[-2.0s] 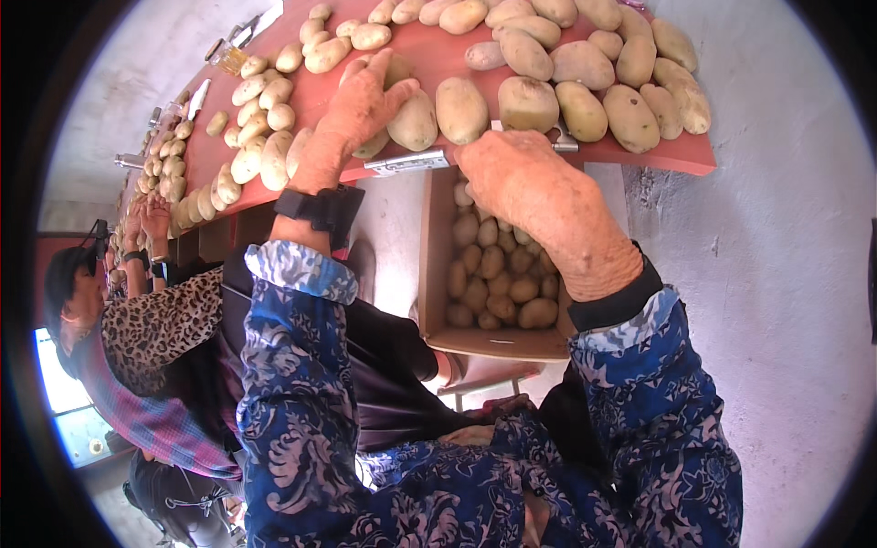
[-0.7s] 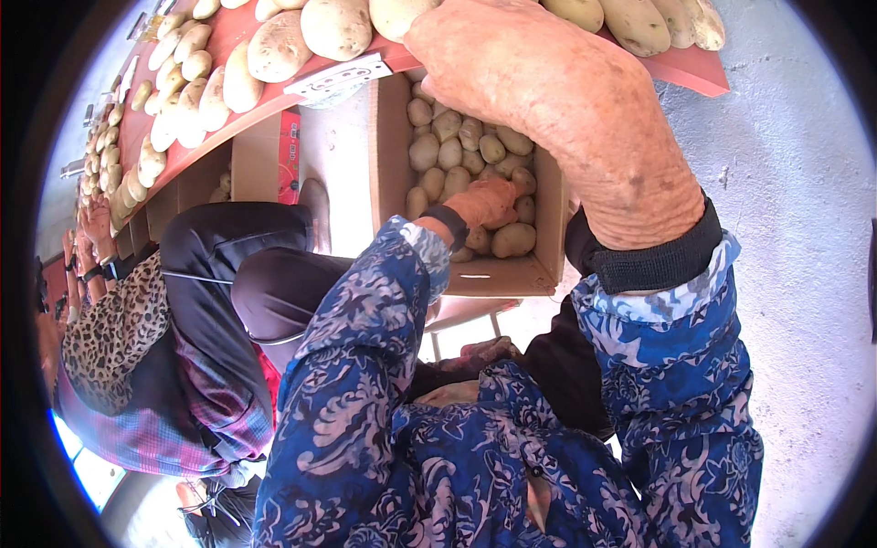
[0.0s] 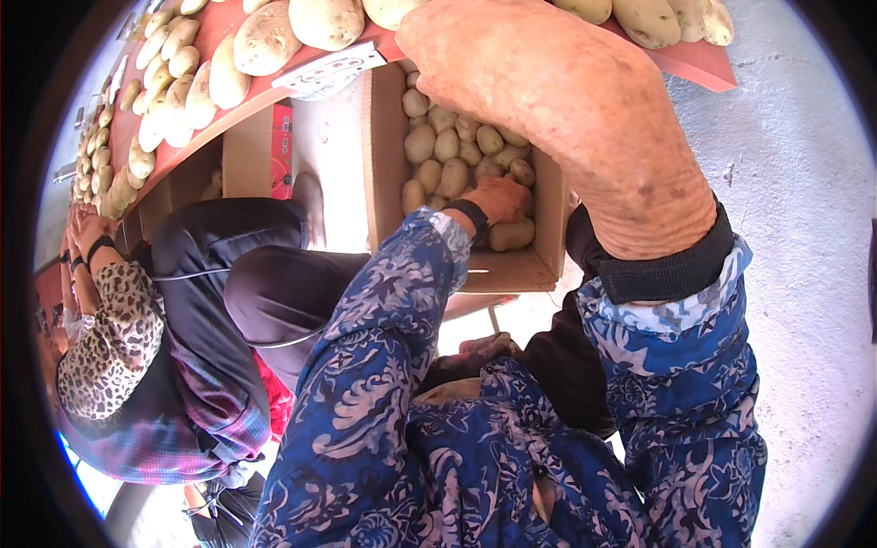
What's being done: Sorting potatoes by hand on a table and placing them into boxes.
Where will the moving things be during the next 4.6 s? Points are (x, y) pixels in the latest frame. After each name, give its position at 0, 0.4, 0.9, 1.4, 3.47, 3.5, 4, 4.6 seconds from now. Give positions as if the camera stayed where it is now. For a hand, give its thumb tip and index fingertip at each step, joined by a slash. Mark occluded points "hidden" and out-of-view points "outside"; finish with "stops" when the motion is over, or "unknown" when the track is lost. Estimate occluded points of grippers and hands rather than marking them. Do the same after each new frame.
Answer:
small round potato: hidden hidden hidden hidden (298, 153) (303, 157) (320, 209) (211, 142)
left hand: (513, 209)/(516, 201) (515, 221)/(516, 213) (520, 224)/(517, 217) (520, 207)/(516, 189) (292, 43)/(334, 34) (297, 48)/(340, 39) (302, 124)/(341, 112) (175, 89)/(211, 70)
right hand: (435, 68)/(429, 46) (450, 89)/(443, 64) (454, 101)/(451, 93) (440, 103)/(442, 78) (349, 66)/outside (350, 52)/outside outside outside

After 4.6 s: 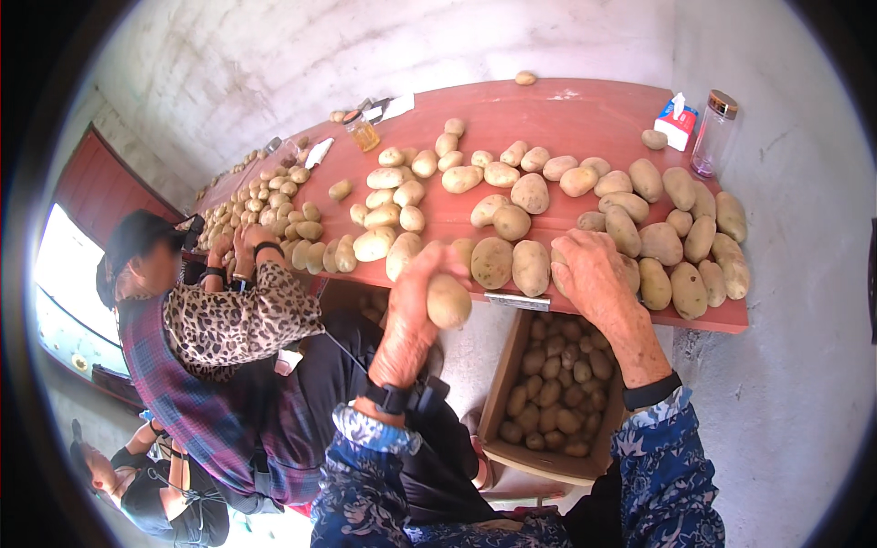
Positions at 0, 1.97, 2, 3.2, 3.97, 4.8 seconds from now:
small round potato: (448, 301) (459, 228) stops
left hand: (432, 250)/(451, 253) (586, 393)/(588, 395) (586, 392)/(587, 394) (539, 385)/(532, 378) (529, 385)/(530, 379) (535, 397)/(536, 387)
right hand: (559, 264)/(563, 251) (576, 265)/(579, 259) (574, 263)/(578, 258) (588, 273)/(593, 272) (585, 307)/(586, 293) (590, 287)/(591, 282)

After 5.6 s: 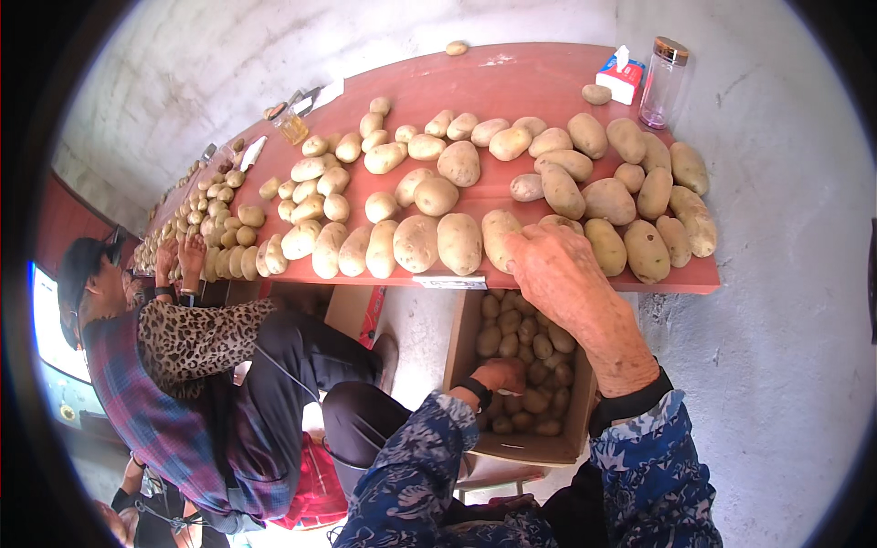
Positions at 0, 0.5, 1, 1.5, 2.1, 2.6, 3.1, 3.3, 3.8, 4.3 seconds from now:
oblong yellow potato: hidden (483, 259) (493, 182) stops
pale oval potato: hidden hidden hidden hidden hidden hidden hidden hidden (531, 376) (419, 290)
left hand: (514, 389)/(513, 378) (513, 281)/(482, 242) (515, 285)/(500, 291) (540, 369)/(532, 359) (533, 367)/(534, 347) (539, 369)/(543, 361) (546, 371)/(549, 365) (540, 374)/(542, 370) (541, 382)/(542, 360) (429, 301)/(423, 270)
right hand: (525, 265)/(520, 251) (531, 251)/(536, 241) (527, 243)/(532, 239) (532, 246)/(533, 240) (533, 270)/(536, 262) (529, 262)/(533, 263) (542, 271)/(536, 256) (537, 272)/(532, 256) (515, 260)/(519, 255) (507, 271)/(512, 263)

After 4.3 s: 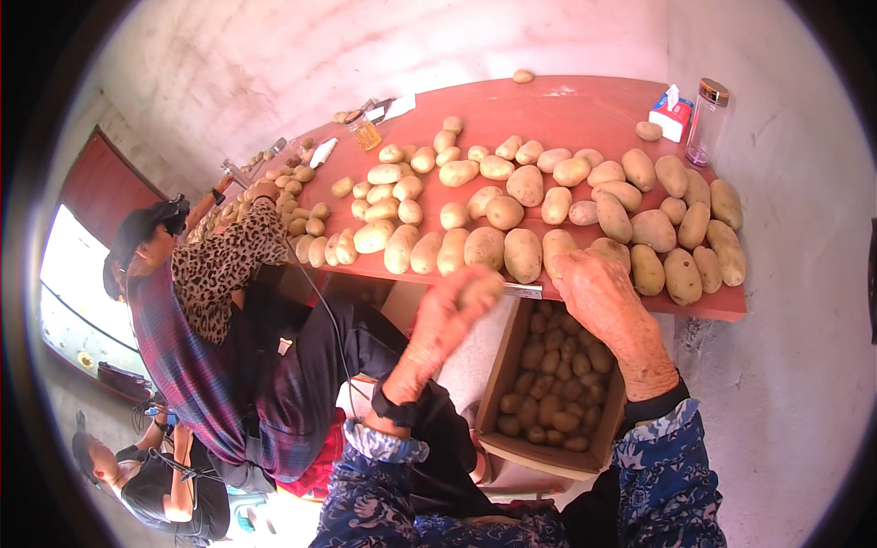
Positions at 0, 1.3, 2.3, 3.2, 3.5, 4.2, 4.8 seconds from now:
pale oval potato: (480, 290) (418, 225) stops
left hand: (488, 300)/(486, 272) (558, 354)/(558, 342) (533, 420)/(544, 411) (439, 223)/(442, 181) (427, 216)/(435, 190) (557, 353)/(572, 347) (542, 284)/(559, 280)
right hand: (564, 279)/(569, 272) (577, 272)/(581, 274) (570, 279)/(573, 276) (570, 301)/(576, 292) (569, 298)/(577, 294) (578, 296)/(576, 290) (578, 308)/(580, 299)

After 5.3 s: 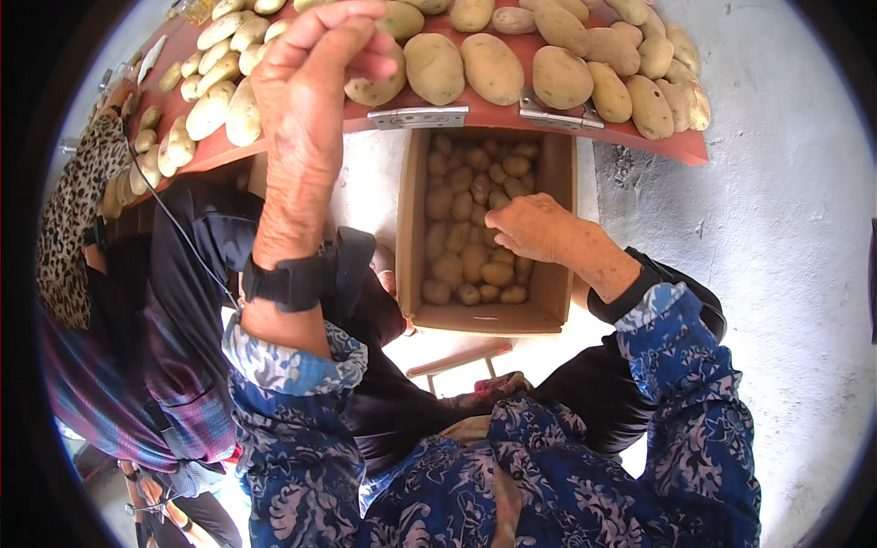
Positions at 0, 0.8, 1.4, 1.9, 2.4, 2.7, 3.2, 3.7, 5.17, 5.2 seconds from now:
medium tan potato: hidden hidden hidden hidden (469, 271) (464, 214) outside outside (332, 7) (332, 7)
left hand: (358, 24)/(381, 12) outside (280, 16)/(291, 7) (174, 113)/(187, 100) (259, 150)/(269, 137) (264, 66)/(278, 54) (336, 74)/(343, 66) (339, 62)/(348, 52) (270, 51)/(288, 41) (271, 51)/(290, 45)
right hand: (502, 238)/(504, 227) (503, 269)/(504, 265) (494, 269)/(496, 267) (495, 279)/(496, 271) (478, 284)/(477, 266) (472, 240)/(472, 204) (413, 17)/outside outside (511, 220)/(512, 218) (508, 221)/(507, 218)

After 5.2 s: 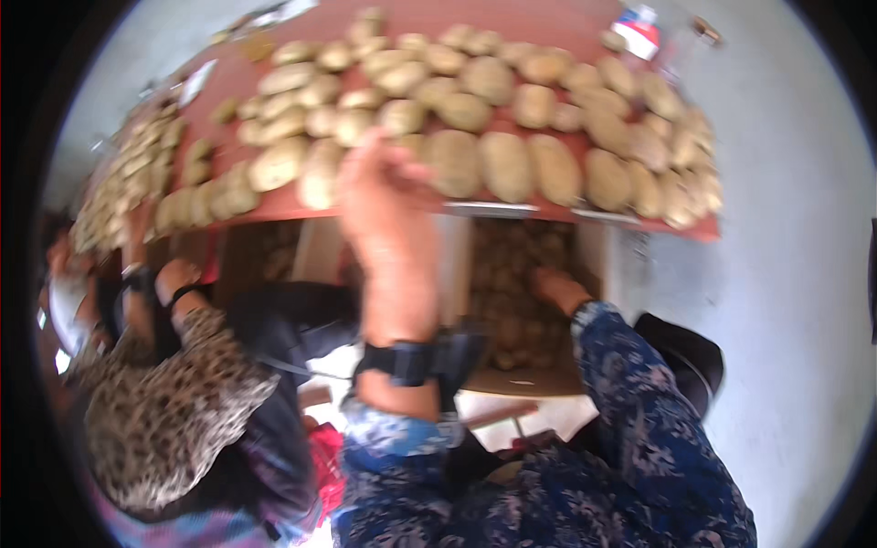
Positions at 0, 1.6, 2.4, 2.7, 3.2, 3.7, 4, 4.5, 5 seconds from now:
large oval potato: hidden hidden (455, 121) (449, 85) (420, 66) (439, 54) (428, 65) (390, 71) (401, 86)
left hand: (373, 138)/(389, 133) (393, 138)/(398, 129) (365, 154)/(372, 145) (375, 158)/(381, 148) (392, 160)/(396, 149) (399, 157)/(403, 147) (403, 155)/(409, 145) (407, 150)/(413, 139) (417, 153)/(425, 144)
right hand: (538, 283)/(537, 279) (502, 292)/(497, 288) (478, 163)/(464, 153) (456, 109)/(445, 97) (419, 91)/(411, 75) (438, 72)/(432, 59) (423, 90)/(417, 74) (406, 101)/(390, 75) (432, 111)/(422, 98)

